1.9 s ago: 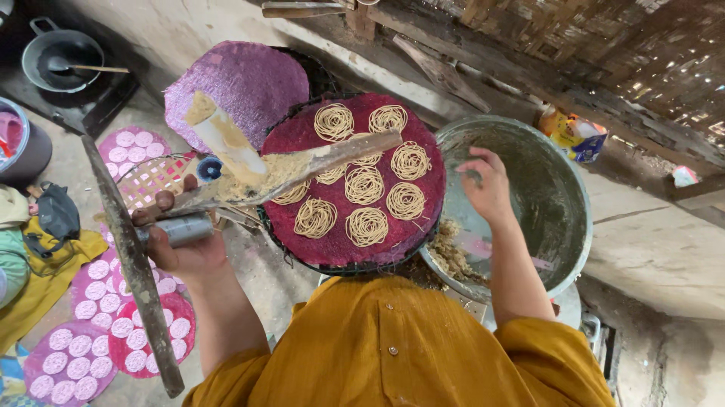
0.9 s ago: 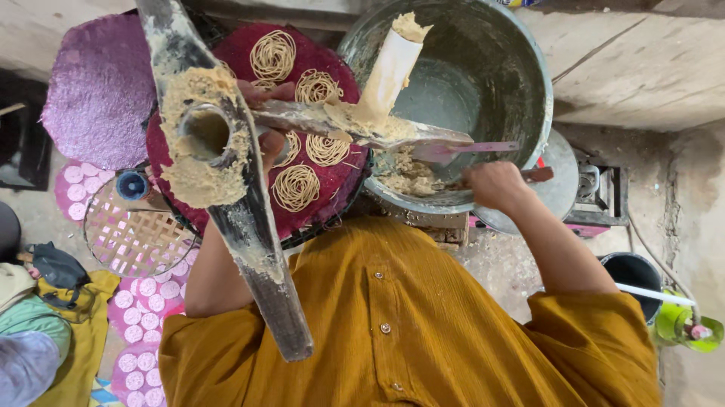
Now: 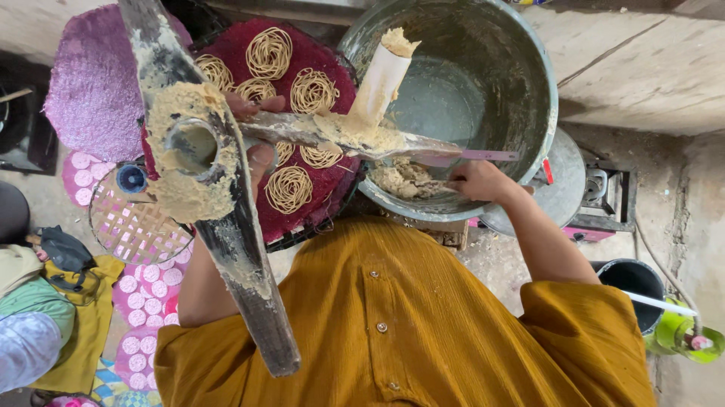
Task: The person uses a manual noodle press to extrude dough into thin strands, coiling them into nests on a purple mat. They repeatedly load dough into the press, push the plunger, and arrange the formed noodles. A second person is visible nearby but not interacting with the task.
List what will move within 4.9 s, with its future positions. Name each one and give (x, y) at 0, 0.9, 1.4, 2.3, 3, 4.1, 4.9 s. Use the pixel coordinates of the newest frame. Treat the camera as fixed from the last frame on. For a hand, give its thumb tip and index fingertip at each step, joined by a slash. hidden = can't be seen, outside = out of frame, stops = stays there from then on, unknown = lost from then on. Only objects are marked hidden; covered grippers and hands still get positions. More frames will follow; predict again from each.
metal noodle press barrel with dark crossbar: (195, 147) (411, 104) (410, 87) (389, 72) (394, 68) (388, 45) (410, 76)
white plunger with wooden crossbar: (360, 129) (416, 126) (440, 125) (429, 117) (430, 97) (433, 98) (440, 107)
dough knife with wooden handle: (447, 184) (549, 115) (550, 54) (531, 46) (549, 34) (493, 70) (528, 84)
left hand: (274, 142)/(237, 111) (412, 131)/(410, 81) (410, 99)/(412, 61) (398, 87)/(392, 53) (400, 81)/(391, 45) (397, 58)/(393, 24) (401, 95)/(402, 68)
right hand: (451, 185)/(451, 180) (596, 116)/(579, 138) (461, 102)/(456, 88) (521, 66)/(507, 58) (552, 45)/(584, 21) (488, 86)/(507, 72) (563, 88)/(574, 77)

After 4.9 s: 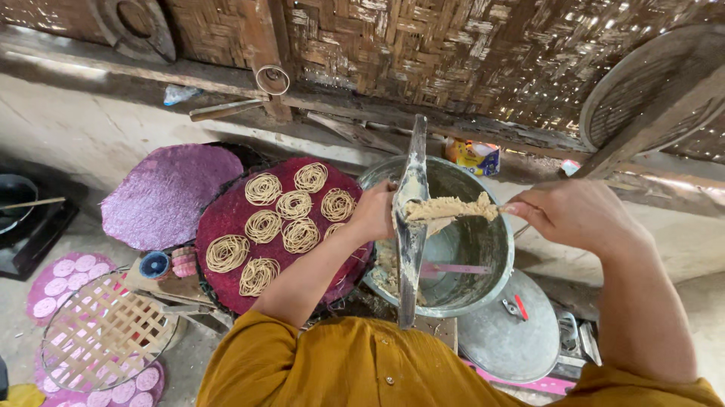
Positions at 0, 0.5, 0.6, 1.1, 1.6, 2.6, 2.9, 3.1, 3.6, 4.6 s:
metal noodle press barrel with dark crossbar: (411, 206) (410, 203) (406, 200) (398, 182) (390, 178) (356, 184) (328, 168) (318, 167) (316, 174) (301, 196)
white plunger with wooden crossbar: (433, 228) (431, 228) (431, 230) (430, 239) (424, 229) (413, 230) (405, 253) (402, 251) (404, 198) (408, 246)
dough knife with wooden handle: (493, 209) (514, 190) (497, 209) (453, 211) (457, 239) (491, 215) (455, 210) (451, 225) (470, 255) (470, 267)
left hand: (404, 218)/(406, 200) (407, 214)/(409, 194) (404, 213)/(405, 192) (399, 192)/(393, 170) (399, 190)/(393, 171) (389, 201)/(391, 176) (353, 200)/(360, 178) (338, 194)/(347, 173) (362, 177)/(351, 156) (346, 213)/(342, 193)
right hand: (514, 210)/(520, 207) (444, 210)/(450, 199) (433, 209)/(434, 203) (458, 217)/(469, 209) (462, 234)/(470, 226) (485, 223)/(492, 214) (456, 215)/(459, 201) (446, 229)/(446, 217) (474, 272)/(476, 265) (471, 277)/(476, 270)

